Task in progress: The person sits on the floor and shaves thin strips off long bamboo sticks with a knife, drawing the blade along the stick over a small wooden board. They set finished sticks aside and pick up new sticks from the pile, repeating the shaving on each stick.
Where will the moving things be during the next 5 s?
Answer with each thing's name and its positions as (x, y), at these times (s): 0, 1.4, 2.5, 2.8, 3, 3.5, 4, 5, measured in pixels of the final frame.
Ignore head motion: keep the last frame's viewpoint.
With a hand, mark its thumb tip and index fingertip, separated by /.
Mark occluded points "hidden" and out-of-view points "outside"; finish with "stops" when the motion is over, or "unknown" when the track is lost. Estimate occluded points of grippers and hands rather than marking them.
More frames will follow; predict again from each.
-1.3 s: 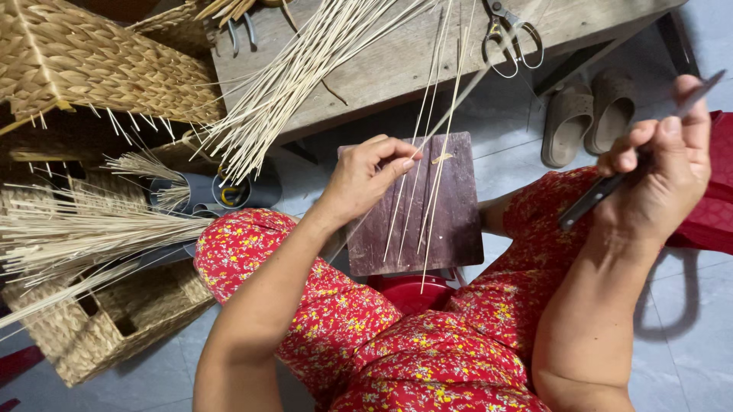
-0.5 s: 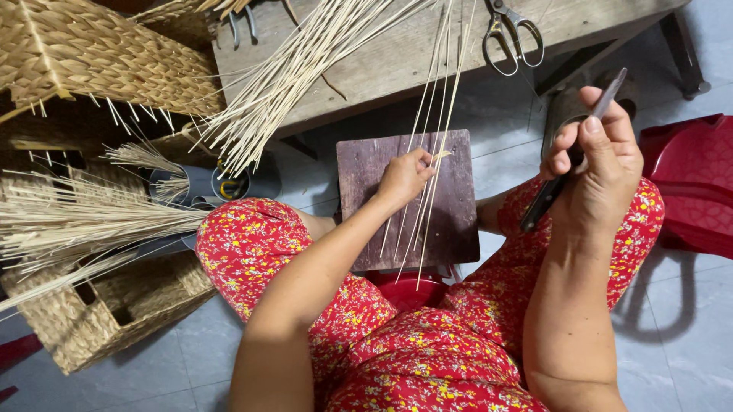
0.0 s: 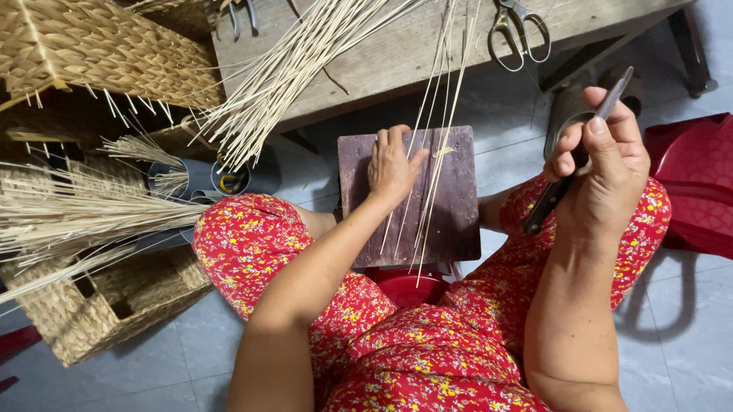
black-handled knife: (580, 151) (580, 150) (568, 147) (569, 148) (567, 152) (554, 155) (552, 151) (515, 167)
thin bamboo stick: hidden hidden hidden hidden hidden (300, 26) outside (481, 138)
thin bamboo stick: (416, 128) (434, 128) hidden hidden hidden hidden hidden hidden
left hand: (425, 153)/(405, 130) (428, 131)/(413, 132) (315, 45)/(307, 40) (304, 30)/(300, 31) (302, 17)/(300, 12) (300, 19)/(298, 16) outside (439, 152)/(442, 145)
right hand: (597, 117)/(592, 104) (594, 118)/(590, 106) (578, 115)/(575, 103) (578, 116)/(573, 104) (578, 119)/(575, 101) (563, 121)/(559, 103) (567, 117)/(555, 100) (514, 144)/(503, 121)

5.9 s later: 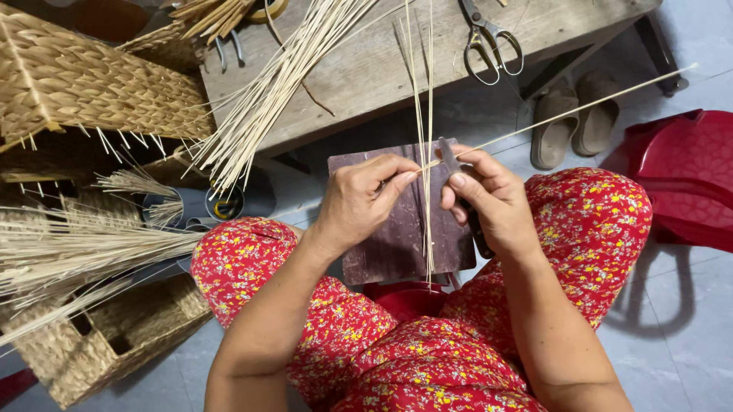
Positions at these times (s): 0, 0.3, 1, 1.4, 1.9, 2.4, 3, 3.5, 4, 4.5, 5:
black-handled knife: (463, 195) (518, 176) (513, 188) (492, 190) (477, 200) (462, 201) (531, 177) (599, 164) (469, 202) (449, 205) (519, 181)
thin bamboo stick: (447, 159) (452, 157) (466, 149) (454, 146) (490, 150) (465, 155) (454, 163) (442, 166) (448, 150) (469, 159) (459, 164)
left hand: (412, 176)/(415, 167) (400, 174)/(406, 168) (418, 168)/(423, 161) (411, 170)/(416, 166) (419, 171)/(424, 167) (419, 178)/(423, 172) (402, 181)/(405, 178) (384, 185)/(387, 180) (404, 172)/(407, 168) (420, 181)/(421, 178) (404, 184)/(409, 183)
right hand: (455, 176)/(445, 152) (519, 150)/(511, 126) (509, 167)/(504, 129) (488, 165)/(477, 136) (466, 184)/(454, 148) (455, 183)/(443, 154) (533, 152)/(522, 127) (618, 139)/(615, 117) (459, 186)/(452, 148) (447, 189)/(434, 166) (521, 157)/(510, 140)

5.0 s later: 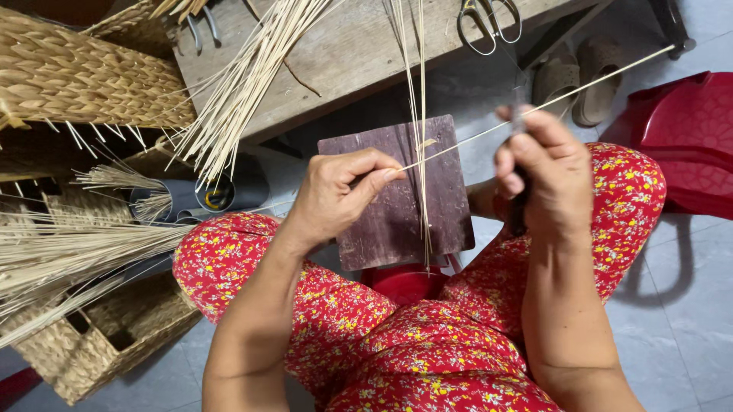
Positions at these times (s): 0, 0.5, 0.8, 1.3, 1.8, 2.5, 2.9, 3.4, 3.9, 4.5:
black-handled knife: (518, 162) (526, 172) (453, 185) (573, 157) (444, 191) (517, 164) (634, 141) (467, 182) (542, 155) (499, 170)
thin bamboo stick: (452, 147) (449, 128) (456, 141) (431, 149) (460, 140) (442, 149) (411, 147) (459, 139) (425, 148) (430, 149)
left hand: (393, 172)/(399, 171) (393, 160)/(397, 159) (408, 167)/(411, 164) (369, 169)/(374, 170) (409, 166)/(412, 163) (385, 173)/(389, 173) (366, 164)/(371, 165) (409, 167)/(415, 160) (381, 165)/(385, 163) (386, 166)/(390, 165)
right hand: (520, 136)/(508, 117) (523, 149)/(524, 102) (448, 168)/(434, 143) (592, 117)/(588, 95) (442, 175)/(429, 141) (518, 138)/(506, 116) (661, 104)/(654, 78) (461, 164)/(449, 134) (544, 132)/(539, 108) (495, 148)/(482, 120)

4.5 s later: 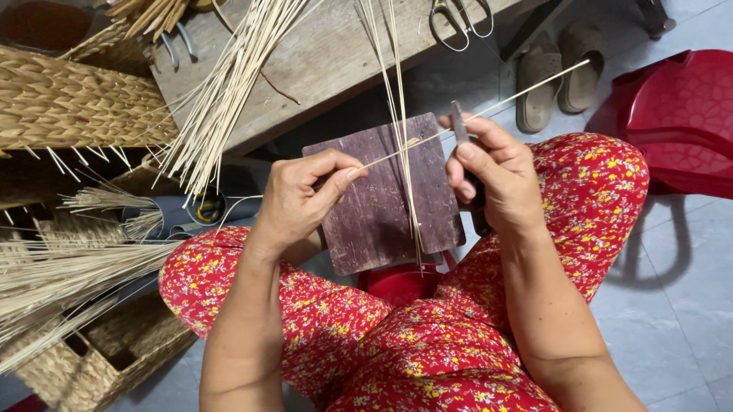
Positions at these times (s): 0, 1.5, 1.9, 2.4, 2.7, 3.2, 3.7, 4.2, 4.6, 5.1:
black-handled knife: (470, 168) (597, 131) (467, 181) (420, 194) (445, 179) (447, 175) (429, 187) (512, 152) (587, 134) (558, 141)
thin bamboo stick: (399, 152) (333, 138) (226, 106) (414, 144) (424, 128) (430, 133) (443, 131) (438, 135) (405, 145) (389, 159)
left hand: (357, 172)/(361, 171) (317, 156)/(325, 158) (251, 127)/(252, 119) (339, 145)/(344, 137) (376, 175)/(376, 161) (370, 178)/(374, 165) (368, 173)/(371, 167) (341, 179)/(345, 175) (317, 181)/(324, 177) (359, 176)/(362, 157)
right hand: (463, 147)/(449, 119) (616, 94)/(620, 65) (462, 153)/(447, 130) (410, 178)/(398, 137) (438, 156)/(430, 119) (443, 152)/(435, 116) (424, 168)/(412, 141) (518, 123)/(511, 93) (608, 101)/(607, 76) (574, 112)/(572, 85)

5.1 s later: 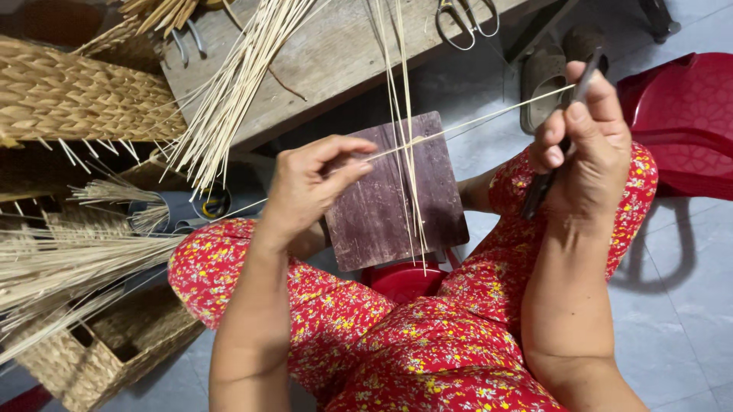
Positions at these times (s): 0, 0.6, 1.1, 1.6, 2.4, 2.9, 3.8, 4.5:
black-handled knife: (562, 134) (599, 127) (627, 158) (641, 153) (635, 158) (557, 137) (503, 157) (449, 184)
thin bamboo stick: (395, 150) (439, 137) (455, 108) (522, 70) (440, 64) (400, 166) (395, 164) (404, 154)
left hand: (365, 166)/(368, 148) (235, 111)/(249, 110) (85, 134)/(100, 127) outside/(1, 179) (160, 153)/(150, 145) (367, 187)/(380, 168) (358, 181)/(370, 176) (368, 173)/(378, 169)
right hand: (578, 105)/(577, 79) (626, 98)/(628, 74) (668, 107)/(662, 136) (700, 105)/(682, 134) (704, 102)/(685, 134) (583, 102)/(584, 73) (503, 127)/(492, 105) (439, 170)/(428, 130)

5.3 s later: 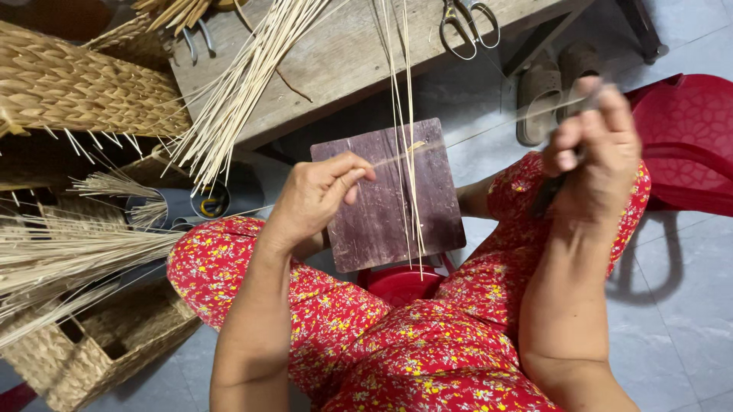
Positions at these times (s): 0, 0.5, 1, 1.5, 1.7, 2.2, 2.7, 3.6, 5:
black-handled knife: (570, 149) (472, 171) (554, 145) (471, 172) (488, 165) (551, 157) (454, 174) (449, 178) (457, 175)
thin bamboo stick: (395, 158) (401, 159) (396, 162) (401, 161) (399, 164) (406, 135) (415, 145) (416, 131) (437, 142)
left hand: (358, 172)/(369, 175) (366, 175)/(374, 182) (355, 179)/(362, 189) (364, 180)/(371, 191) (360, 182)/(366, 196) (355, 164)/(369, 162) (369, 167)/(379, 163) (381, 156)/(390, 152) (397, 168)/(408, 162)
right hand: (591, 109)/(589, 88) (465, 150)/(452, 124) (571, 110)/(570, 83) (464, 154)/(452, 127) (485, 144)/(474, 120) (555, 127)/(558, 92) (446, 156)/(438, 128) (438, 164)/(433, 123) (450, 154)/(438, 131)

